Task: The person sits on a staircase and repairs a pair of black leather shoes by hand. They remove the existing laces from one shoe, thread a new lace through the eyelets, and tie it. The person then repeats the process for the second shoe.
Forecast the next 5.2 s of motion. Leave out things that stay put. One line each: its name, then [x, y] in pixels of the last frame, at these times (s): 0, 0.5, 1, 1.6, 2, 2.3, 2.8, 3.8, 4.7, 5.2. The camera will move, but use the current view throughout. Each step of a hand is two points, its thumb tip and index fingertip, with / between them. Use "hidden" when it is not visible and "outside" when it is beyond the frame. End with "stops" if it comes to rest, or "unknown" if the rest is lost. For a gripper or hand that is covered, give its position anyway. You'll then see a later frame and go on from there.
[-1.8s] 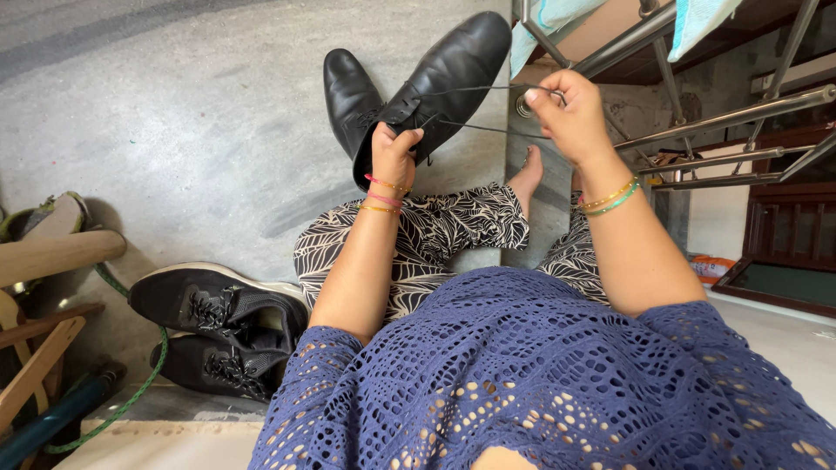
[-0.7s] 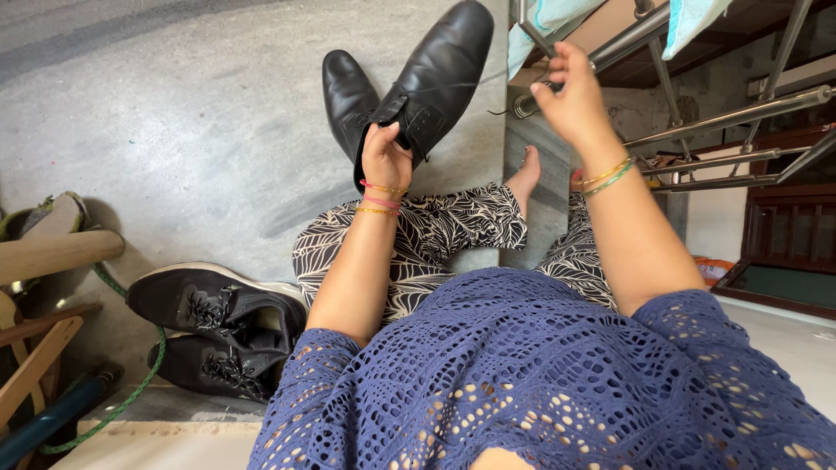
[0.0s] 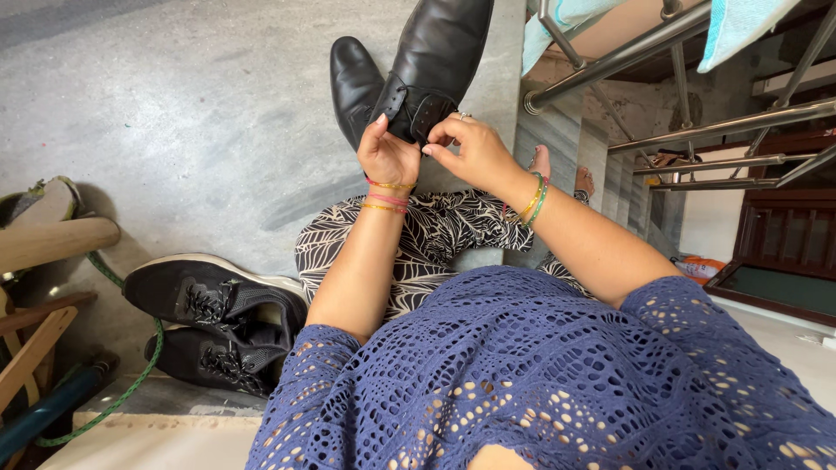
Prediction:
black leather dress shoe: [426, 72] [430, 72] [440, 77] [430, 82] [431, 81] [436, 86] [434, 91] [405, 65] [427, 58] [429, 70]
thin black shoelace: [428, 133] [438, 144] [449, 135] [446, 126] [466, 128] [516, 119] [557, 94] [451, 142] [440, 135] [442, 140]
left hand: [382, 116]/[396, 90] [382, 116]/[393, 92] [422, 129]/[422, 97] [423, 124]/[412, 87] [421, 126]/[409, 90] [424, 133]/[412, 96] [420, 141]/[411, 100] [391, 123]/[376, 87] [376, 109]/[398, 85] [397, 109]/[418, 94]
right hand: [428, 152]/[435, 141] [435, 176]/[444, 170] [461, 131]/[466, 111] [453, 123]/[462, 118] [499, 149]/[495, 142] [572, 139]/[571, 129] [682, 101]/[689, 95] [516, 127]/[524, 95] [427, 108]/[432, 87] [436, 97]/[447, 93]

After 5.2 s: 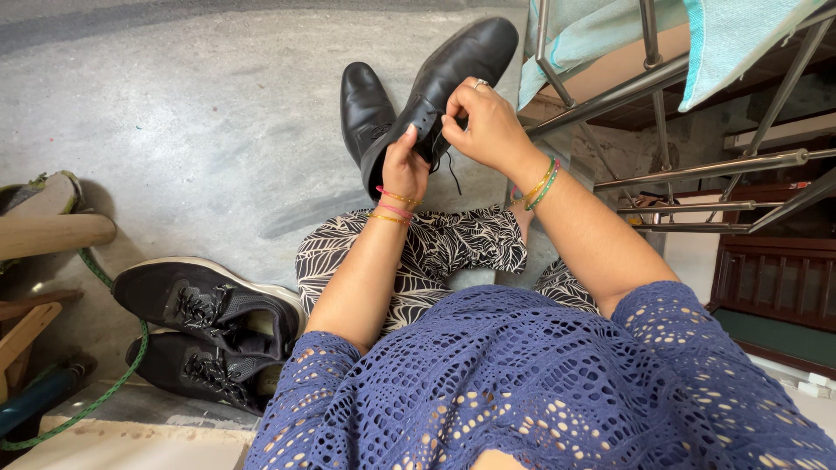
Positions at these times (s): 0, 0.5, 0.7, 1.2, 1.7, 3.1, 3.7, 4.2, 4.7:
black leather dress shoe: [440, 94] [444, 107] [446, 108] [465, 116] [454, 110] [449, 116] [451, 121] [451, 127] [462, 132]
thin black shoelace: [449, 157] [492, 117] [531, 74] [535, 64] [447, 118] [462, 152] [467, 129] [466, 143] [511, 80]
left hand: [408, 127]/[428, 115] [411, 126]/[429, 116] [412, 128]/[430, 118] [430, 133]/[445, 130] [429, 148]/[421, 149] [462, 153]/[457, 135] [441, 150]/[446, 132] [442, 157]/[446, 143] [444, 160]/[451, 143]
right hand: [447, 117]/[457, 114] [516, 56]/[523, 45] [583, 25]/[584, 19] [624, 12]/[624, 35] [460, 150]/[454, 131] [460, 178]/[467, 168] [486, 128]/[493, 102] [469, 117]/[474, 111] [541, 55]/[537, 57]

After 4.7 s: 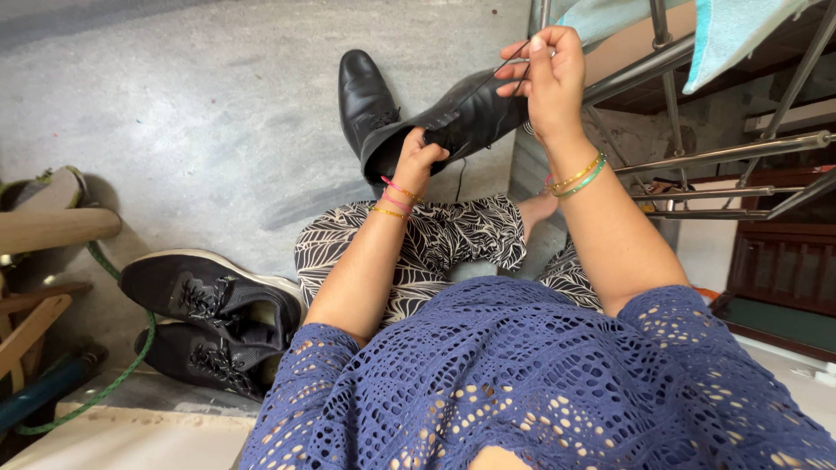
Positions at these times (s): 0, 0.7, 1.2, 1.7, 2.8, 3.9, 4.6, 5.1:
black leather dress shoe: [460, 120] [479, 148] [472, 81] [469, 44] [463, 55] stops
thin black shoelace: [507, 65] [613, 180] [573, 175] [518, 160] hidden outside [562, 84] [531, 65]
left hand: [442, 150]/[448, 132] [461, 153]/[461, 157] [434, 100]/[454, 85] [467, 106]/[473, 99] [437, 112]/[431, 97] [455, 129]/[454, 126] [517, 175]/[525, 163] [471, 128]/[458, 87]
right hand: [537, 39]/[534, 41] [569, 65]/[561, 65] [482, 184]/[502, 158] [492, 104]/[498, 106] outside [541, 131]/[525, 125] [501, 165]/[489, 144] [554, 106]/[537, 112]

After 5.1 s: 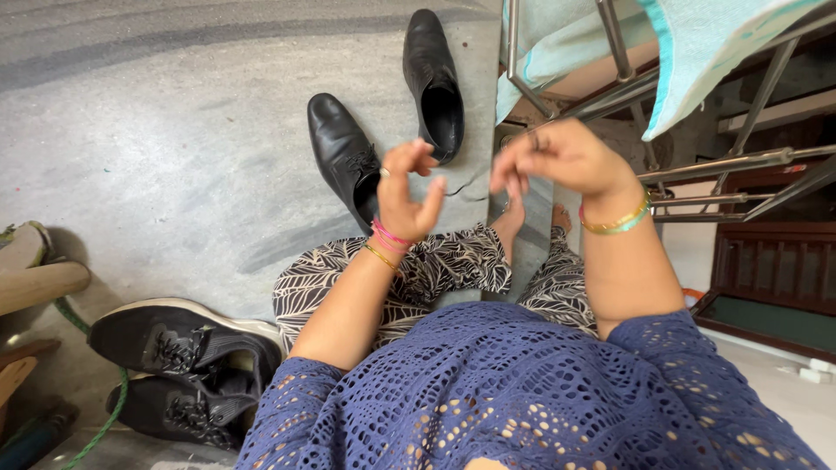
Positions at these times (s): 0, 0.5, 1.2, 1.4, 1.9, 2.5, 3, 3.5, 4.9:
black leather dress shoe: [346, 162] [346, 162] [346, 162] [353, 168] [355, 171] [382, 162] [368, 159] [402, 129] [394, 125]
thin black shoelace: [464, 191] [479, 82] [483, 55] [441, 96] stops
thin black shoelace: [362, 163] [362, 163] [359, 162] [359, 162] [357, 161] [383, 158] [396, 167] [416, 182] [416, 173]
left hand: [438, 179]/[421, 143] [422, 154]/[413, 126] [400, 152]/[381, 124] [373, 188]/[324, 146] [356, 218]/[335, 173] [386, 172]/[385, 187] [366, 159]/[374, 156] [387, 196]/[404, 172] [384, 181]/[392, 155]

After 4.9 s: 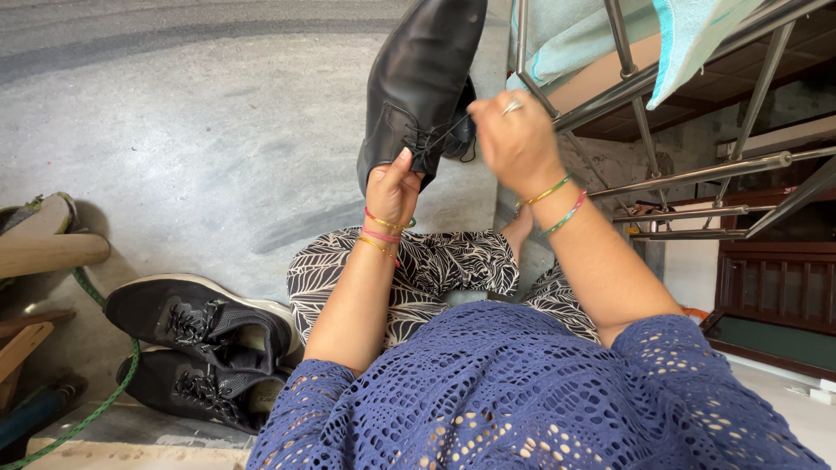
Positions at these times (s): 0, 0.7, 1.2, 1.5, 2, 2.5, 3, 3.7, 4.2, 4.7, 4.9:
black leather dress shoe: [415, 98] [392, 97] [398, 98] [402, 98] [378, 97] [387, 99] [408, 100] [418, 109] [417, 109] [419, 113] [422, 119]
thin black shoelace: [438, 136] [424, 134] [414, 136] [416, 142] [411, 154] [400, 136] [408, 141] [409, 149] [402, 145] [404, 161] [406, 165]
left hand: [404, 151]/[413, 129] [390, 144]/[398, 131] [400, 145]/[408, 137] [404, 143]/[414, 140] [389, 151]/[388, 140] [389, 140]/[393, 129] [399, 151]/[405, 145] [387, 134]/[399, 127] [346, 142]/[406, 121] [355, 148]/[425, 131] [361, 145]/[434, 135]
right hand: [479, 116]/[478, 110] [516, 118]/[517, 114] [424, 155]/[426, 133] [426, 158]/[429, 152] [448, 202]/[445, 205] [442, 223]/[440, 218] [431, 225]/[433, 189] [430, 227]/[431, 192] [436, 208]/[439, 172] [424, 168]/[426, 154] [432, 174]/[436, 167]

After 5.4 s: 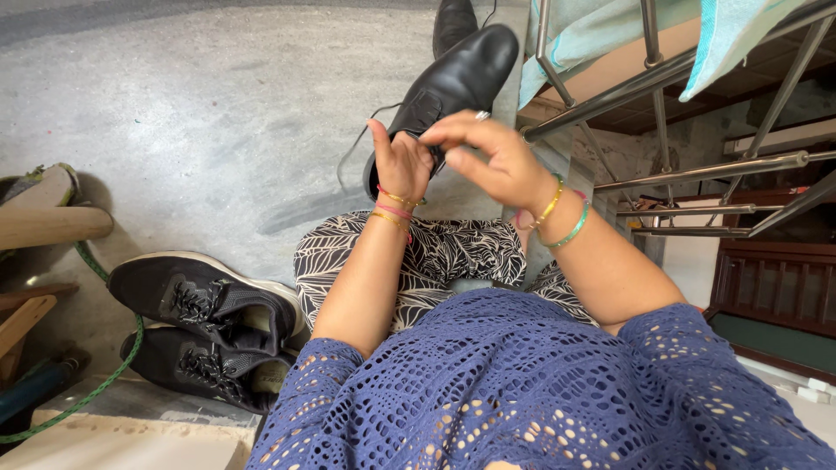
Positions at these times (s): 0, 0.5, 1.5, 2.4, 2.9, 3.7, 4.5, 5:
black leather dress shoe: [444, 99] [440, 94] [440, 91] [444, 103] [446, 115] [457, 113] [460, 94] [460, 94]
thin black shoelace: [381, 115] [432, 139] [428, 130] [440, 133] [456, 137] [444, 138] [429, 135] [426, 135]
left hand: [373, 124]/[442, 115] [399, 128]/[420, 111] [426, 145]/[428, 133] [438, 156]/[450, 138] [449, 158]/[454, 134] [431, 154]/[425, 154] [408, 146]/[429, 113] [408, 144]/[424, 111]
right hand: [453, 161]/[438, 144] [444, 179]/[453, 172] [436, 138]/[442, 130] [448, 141]/[456, 134] [459, 116]/[467, 116] [464, 149]/[450, 146] [440, 177]/[451, 169] [441, 181]/[450, 174]

